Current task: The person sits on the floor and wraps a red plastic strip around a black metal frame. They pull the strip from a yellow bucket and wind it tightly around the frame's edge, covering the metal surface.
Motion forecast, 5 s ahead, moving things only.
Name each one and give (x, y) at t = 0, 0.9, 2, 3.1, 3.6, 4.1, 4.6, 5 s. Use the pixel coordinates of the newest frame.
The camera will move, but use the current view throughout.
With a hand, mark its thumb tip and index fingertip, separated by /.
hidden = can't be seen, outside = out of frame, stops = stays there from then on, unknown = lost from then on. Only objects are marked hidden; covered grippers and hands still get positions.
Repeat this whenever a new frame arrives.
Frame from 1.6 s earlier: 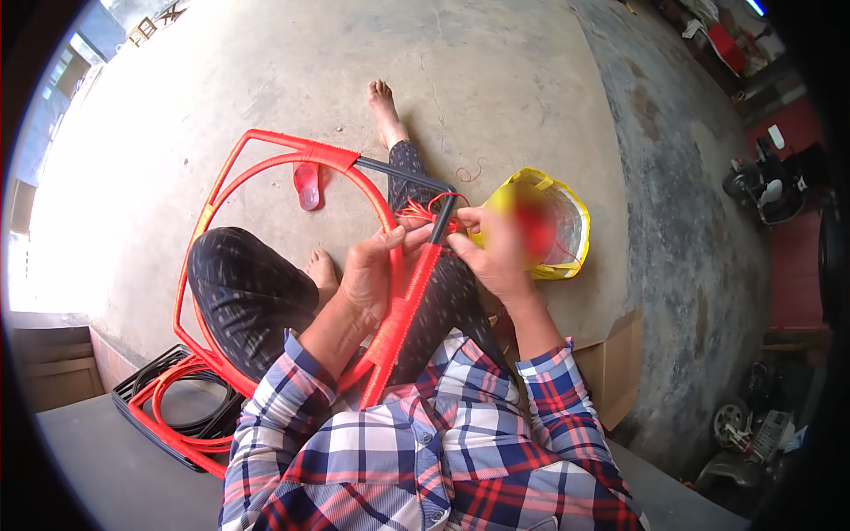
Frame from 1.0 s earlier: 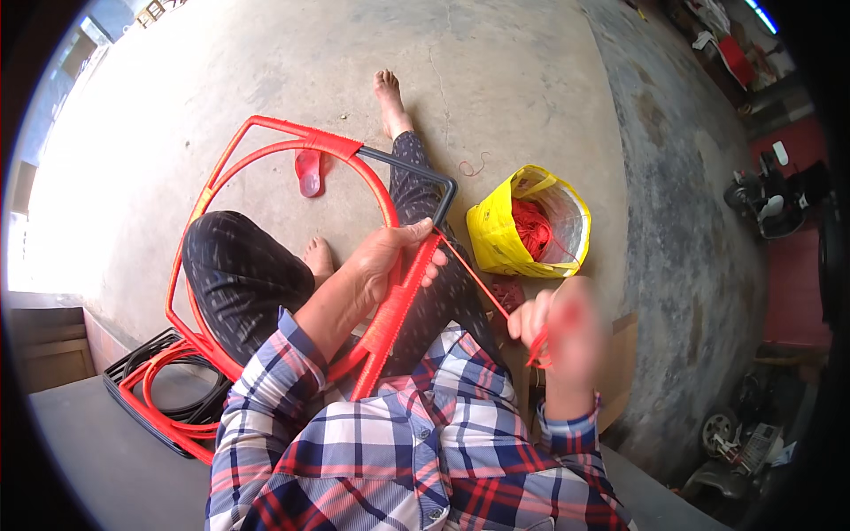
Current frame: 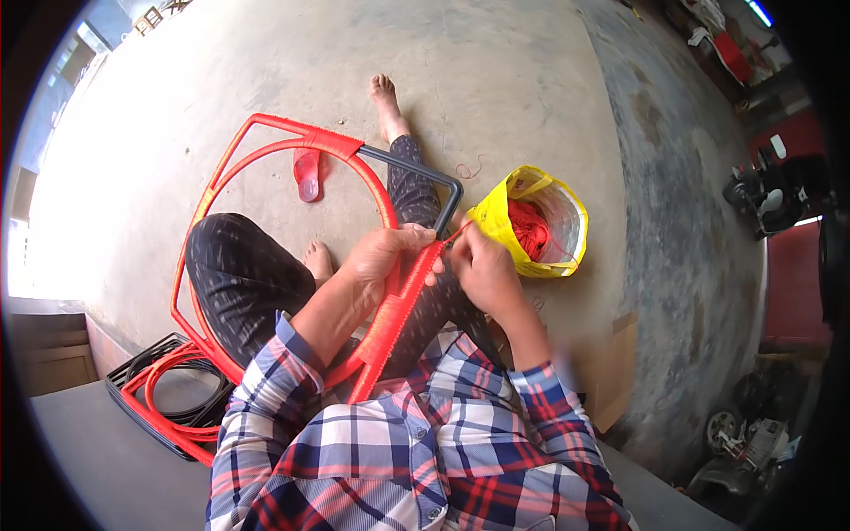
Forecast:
red plastic strip: (456, 235) (454, 235) (422, 222) (515, 366) (480, 320) (444, 232) (461, 238) (612, 324)
left hand: (427, 228)/(428, 238) (436, 232)/(438, 243) (408, 219)/(405, 194) (422, 218)/(429, 237) (424, 229)/(427, 239) (432, 236)/(435, 245) (433, 236)/(434, 245) (419, 225)/(421, 234)
right hand: (453, 257)/(451, 222) (472, 258)/(472, 249) (441, 205)/(446, 200) (521, 371)/(531, 357) (489, 318)/(487, 315) (441, 230)/(438, 199) (474, 244)/(470, 238) (614, 321)/(599, 316)

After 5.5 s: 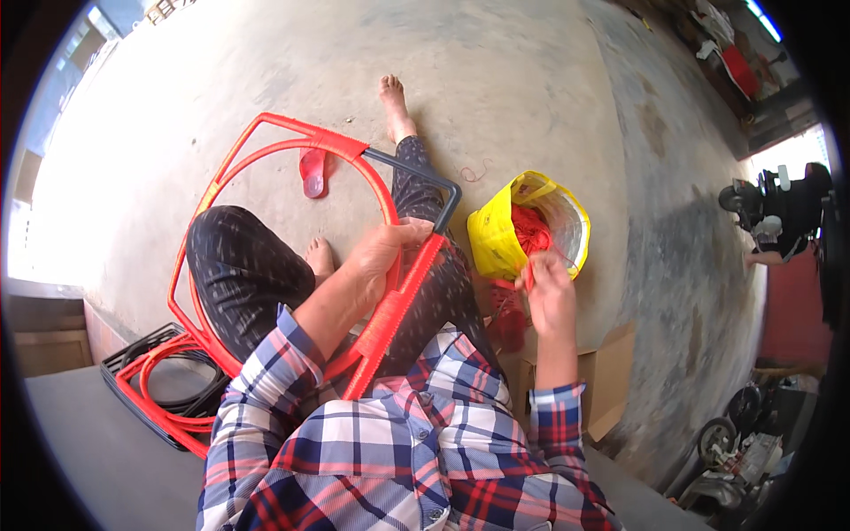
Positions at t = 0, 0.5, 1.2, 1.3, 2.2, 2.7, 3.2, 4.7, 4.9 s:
red plastic strip: (529, 276) (453, 215) (583, 364) (543, 398) (451, 210) (552, 277) (528, 275) (523, 317) (535, 300)
left hand: (426, 224)/(428, 226) (405, 211)/(422, 203) (429, 230)/(435, 241) (428, 229)/(433, 241) (437, 233)/(441, 240) (432, 232)/(435, 241) (431, 231)/(435, 238) (430, 244)/(429, 232) (424, 232)/(425, 231)
right hand: (533, 262)/(532, 258) (488, 206)/(487, 190) (586, 369)/(584, 346) (568, 398)/(574, 376) (449, 217)/(444, 198) (578, 279)/(565, 277) (533, 260)/(530, 263) (537, 302)/(522, 318) (569, 290)/(543, 309)

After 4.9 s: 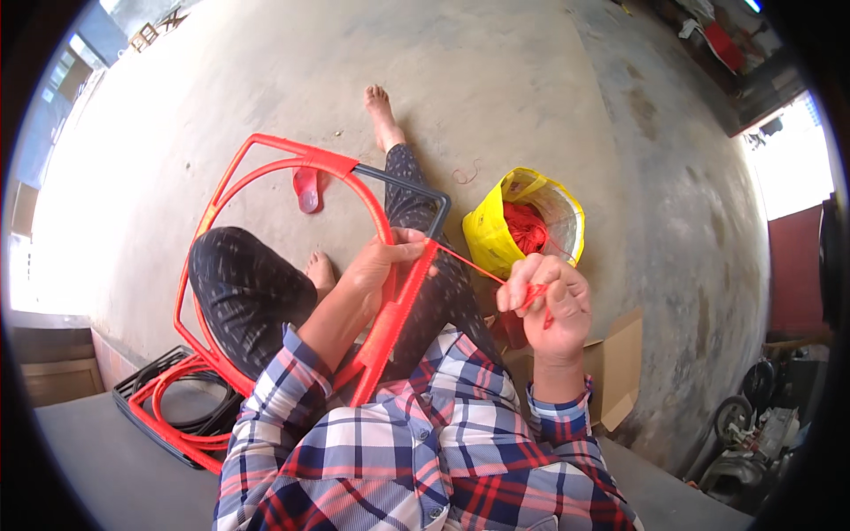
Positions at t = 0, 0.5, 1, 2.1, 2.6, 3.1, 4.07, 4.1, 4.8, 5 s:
metal frame with ring, partly wrapped in red: (382, 224) (422, 195) (410, 164) (477, 188) (476, 190) (477, 183) (485, 177) (483, 179) (481, 180) (476, 200)
red plastic strip: (531, 297) (533, 313) (562, 327) (541, 278) (497, 204) (501, 203) (556, 227) (569, 233) (556, 266) (514, 268)
left hand: (422, 238)/(422, 237) (442, 236)/(439, 229) (443, 184)/(447, 182) (496, 249)/(500, 228) (483, 193)/(484, 197) (488, 199)/(489, 205) (502, 190)/(500, 198) (499, 191)/(496, 200) (499, 220)/(493, 212) (519, 259)/(520, 250)
right hand: (564, 285)/(540, 306) (557, 295)/(525, 317) (578, 308)/(559, 325) (554, 276)/(546, 274) (504, 209)/(503, 198) (502, 207)/(503, 198) (550, 225)/(547, 224) (569, 234)/(562, 232) (563, 267)/(555, 279) (529, 252)/(514, 266)

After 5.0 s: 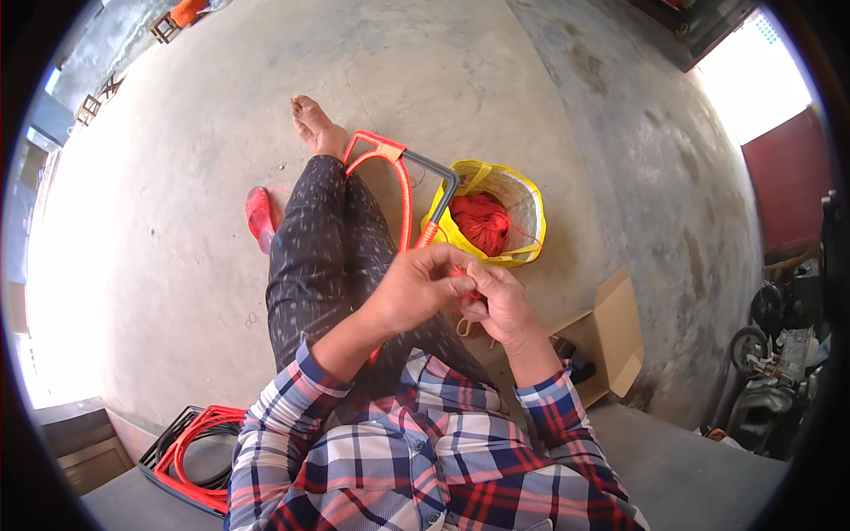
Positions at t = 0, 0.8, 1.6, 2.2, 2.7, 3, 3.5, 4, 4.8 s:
metal frame with ring, partly wrapped in red: (406, 220) (409, 207) (405, 192) (407, 193) (403, 191) (406, 191) (409, 216) (409, 191) (400, 196)
red plastic strip: (465, 283) (461, 235) (477, 249) (436, 210) (481, 214) (494, 306) (463, 260) (454, 205) (488, 300)
left hand: (467, 274)/(467, 263) (434, 242)/(432, 218) (418, 181)/(429, 190) (426, 206)/(427, 213) (425, 196)/(427, 209) (439, 201)/(434, 208) (471, 265)/(467, 250) (434, 212)/(437, 201) (446, 221)/(434, 201)
right hand: (479, 262)/(466, 279) (474, 255)/(474, 251) (484, 255)/(481, 245) (446, 226)/(449, 206) (508, 216)/(502, 214) (519, 295)/(515, 294) (489, 239)/(469, 234) (451, 216)/(454, 204) (503, 291)/(501, 293)

